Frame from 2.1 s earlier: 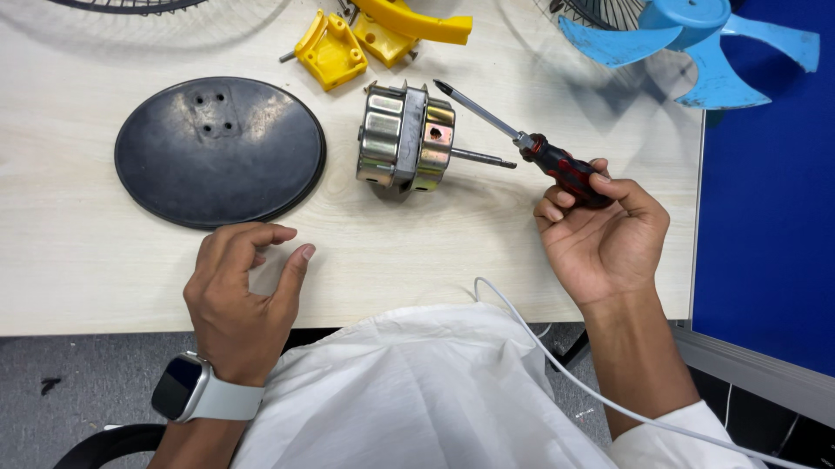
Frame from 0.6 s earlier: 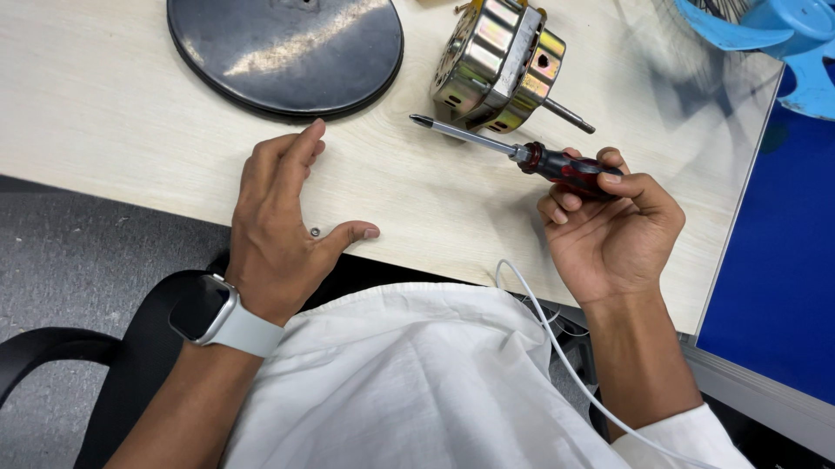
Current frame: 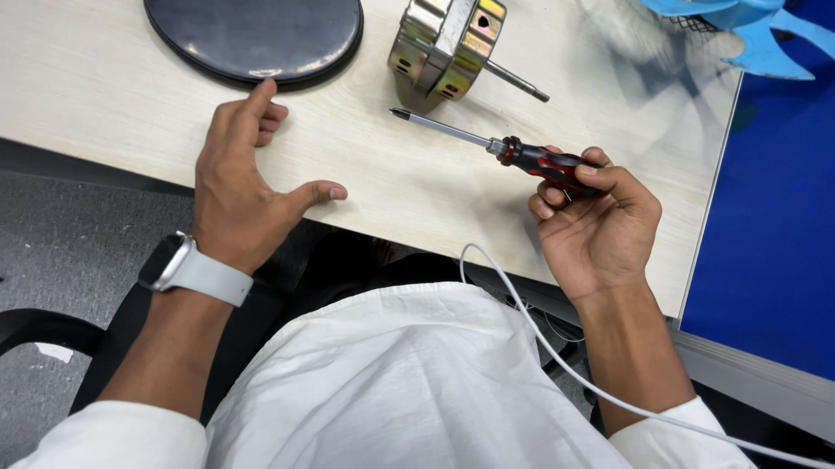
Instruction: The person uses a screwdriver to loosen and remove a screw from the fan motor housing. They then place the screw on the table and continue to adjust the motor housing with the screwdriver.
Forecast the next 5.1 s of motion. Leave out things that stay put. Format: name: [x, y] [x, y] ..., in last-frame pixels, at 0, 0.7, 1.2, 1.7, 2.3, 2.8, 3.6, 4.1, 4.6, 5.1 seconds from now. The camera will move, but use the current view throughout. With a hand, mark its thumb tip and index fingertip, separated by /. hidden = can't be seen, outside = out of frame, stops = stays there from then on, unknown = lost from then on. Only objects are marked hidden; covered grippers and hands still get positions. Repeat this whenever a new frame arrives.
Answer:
red and black screwdriver: [504, 150] [515, 160] [531, 141] [591, 113] [664, 68] [665, 65] [610, 71] [603, 77] stops
small metal nut: [285, 193] [285, 193] [337, 163] [375, 89] outside outside outside outside stops
long silver screw: [495, 0] [495, 0] [495, 0] [495, 0] [495, 0] [495, 0] [495, 0] [495, 0] [495, 0] outside
left hand: [349, 195]/[274, 84] [304, 195]/[305, 120] [331, 174]/[320, 162] [370, 102]/[355, 89] outside outside outside outside outside outside
right hand: [587, 175]/[593, 159] [591, 190]/[598, 180] [619, 175]/[631, 161] [697, 167]/[714, 149] [786, 141]/[804, 127] [791, 135]/[797, 102] [691, 125]/[693, 103] [641, 134]/[678, 94] [575, 40]/[566, 39] [566, 5]/[535, 22]

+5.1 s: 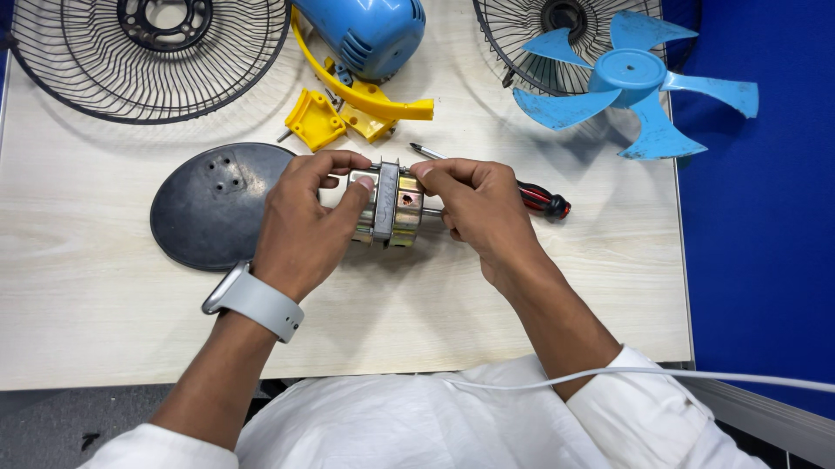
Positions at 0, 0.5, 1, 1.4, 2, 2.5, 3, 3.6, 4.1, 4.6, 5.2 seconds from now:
red and black screwdriver: [493, 180] [493, 180] [493, 180] [493, 180] [493, 180] [493, 180] [493, 180] [493, 180] [493, 180] [498, 188] [491, 198]
long silver screw: [399, 168] [398, 170] [410, 153] [380, 142] [355, 154] [361, 153] [361, 153] hidden hidden hidden hidden
left hand: [369, 181]/[367, 167] [366, 184]/[369, 175] [354, 144]/[360, 150] [364, 146]/[362, 159] [338, 153]/[329, 146] [344, 150]/[333, 190] [368, 176]/[349, 236] [371, 229]/[368, 194] [371, 230]/[354, 195] [371, 177]/[375, 162] [370, 164]/[381, 169]
right hand: [421, 169]/[411, 179] [414, 170]/[411, 181] [430, 151]/[427, 159] [398, 136]/[398, 142] [413, 142]/[407, 143] [428, 180]/[438, 187] [412, 205]/[411, 219] [425, 258]/[429, 187] [457, 230]/[451, 197] [535, 228]/[539, 191] [537, 222]/[517, 208]

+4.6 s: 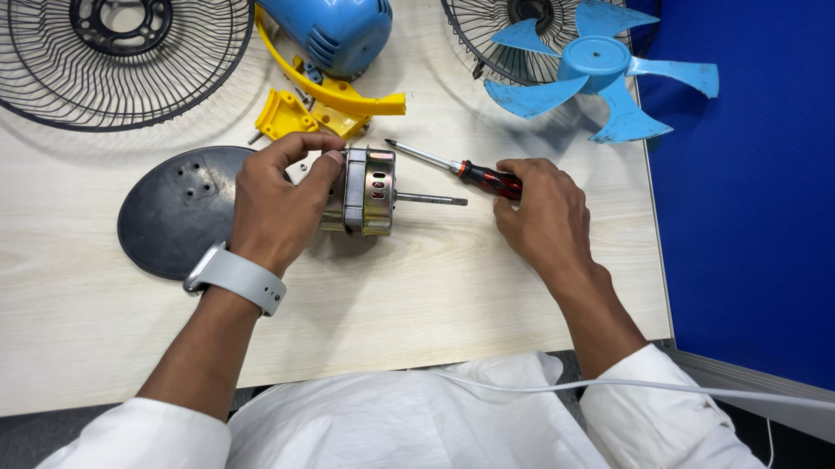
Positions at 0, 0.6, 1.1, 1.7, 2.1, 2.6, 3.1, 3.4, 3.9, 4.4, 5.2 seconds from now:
red and black screwdriver: [466, 171] [459, 181] [470, 172] [473, 170] [472, 169] [469, 174] [470, 186] [471, 189] [470, 192] [470, 196] [465, 185]
metal fan motor: [356, 190] [355, 190] [355, 188] [354, 191] [352, 191] [350, 196] [350, 203] stops
left hand: [337, 157]/[342, 144] [337, 146]/[349, 152] [332, 146]/[350, 151] [341, 149]/[347, 152] [340, 151]/[345, 154] [341, 155]/[343, 158] [341, 162]/[345, 168] [342, 165]/[347, 169] [341, 165]/[348, 172] [342, 166]/[345, 168] [332, 166]/[358, 169]
right hand: [501, 202]/[502, 167] [502, 195]/[483, 184] [519, 181]/[500, 175] [517, 173]/[501, 173] [517, 165]/[503, 163] [512, 173]/[508, 166] [519, 168]/[509, 200] [515, 180]/[499, 201] [506, 202]/[493, 186] [534, 178]/[497, 200] [532, 170]/[503, 189]

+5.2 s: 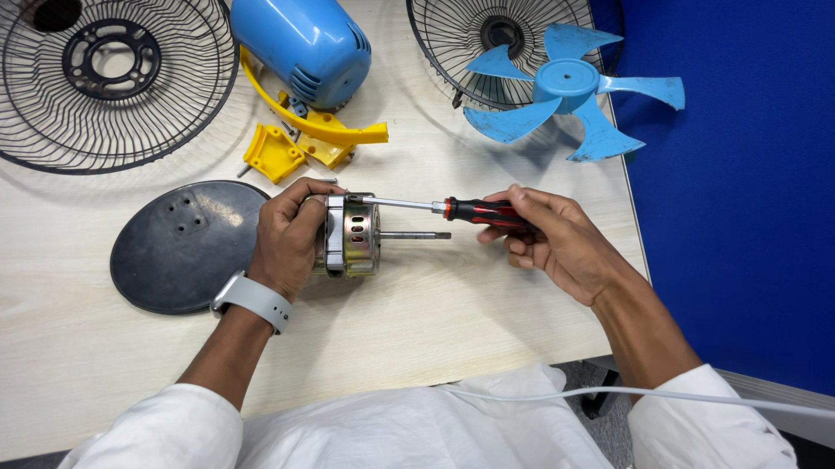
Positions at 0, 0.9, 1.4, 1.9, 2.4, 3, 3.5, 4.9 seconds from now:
right hand: [513, 193]/[488, 212] [500, 217]/[487, 193] [512, 202]/[503, 185] [506, 201]/[497, 196] [507, 198]/[502, 184] [520, 178]/[490, 196] [508, 198]/[495, 192] [502, 212]/[488, 200]

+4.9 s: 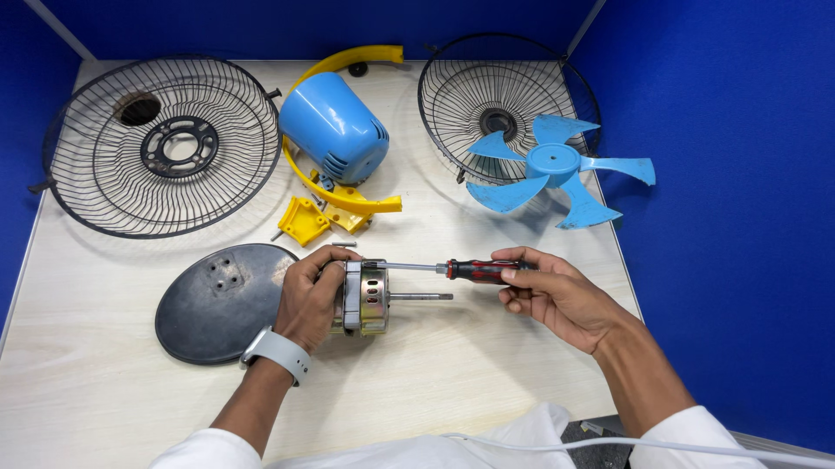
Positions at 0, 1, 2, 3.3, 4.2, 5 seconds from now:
right hand: [504, 272]/[491, 261] [499, 279]/[486, 259] [500, 273]/[493, 260] [518, 250]/[485, 270] [504, 269]/[492, 268] [505, 274]/[489, 262]

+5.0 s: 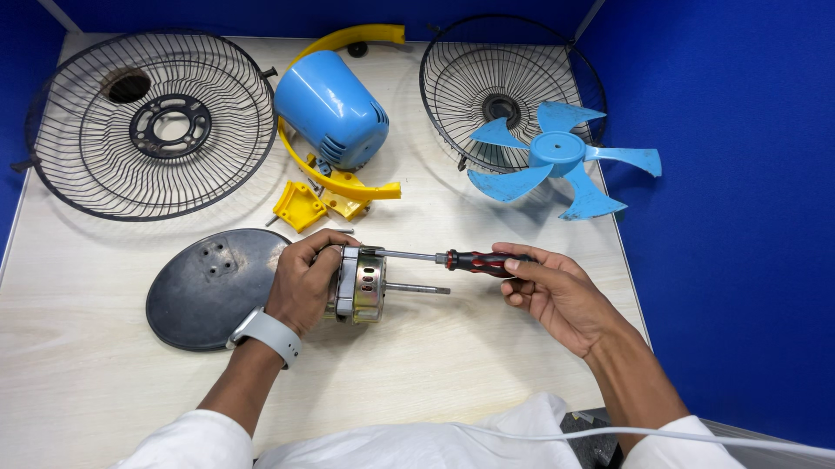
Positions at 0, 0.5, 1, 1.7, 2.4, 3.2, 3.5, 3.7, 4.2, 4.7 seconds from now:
right hand: [505, 262]/[490, 251] [505, 256]/[490, 255] [500, 274]/[496, 248] [510, 258]/[493, 259] [521, 244]/[496, 250] [512, 264]/[492, 249] [513, 246]/[489, 265] [510, 256]/[491, 256] [505, 266]/[489, 248] [505, 254]/[481, 260]

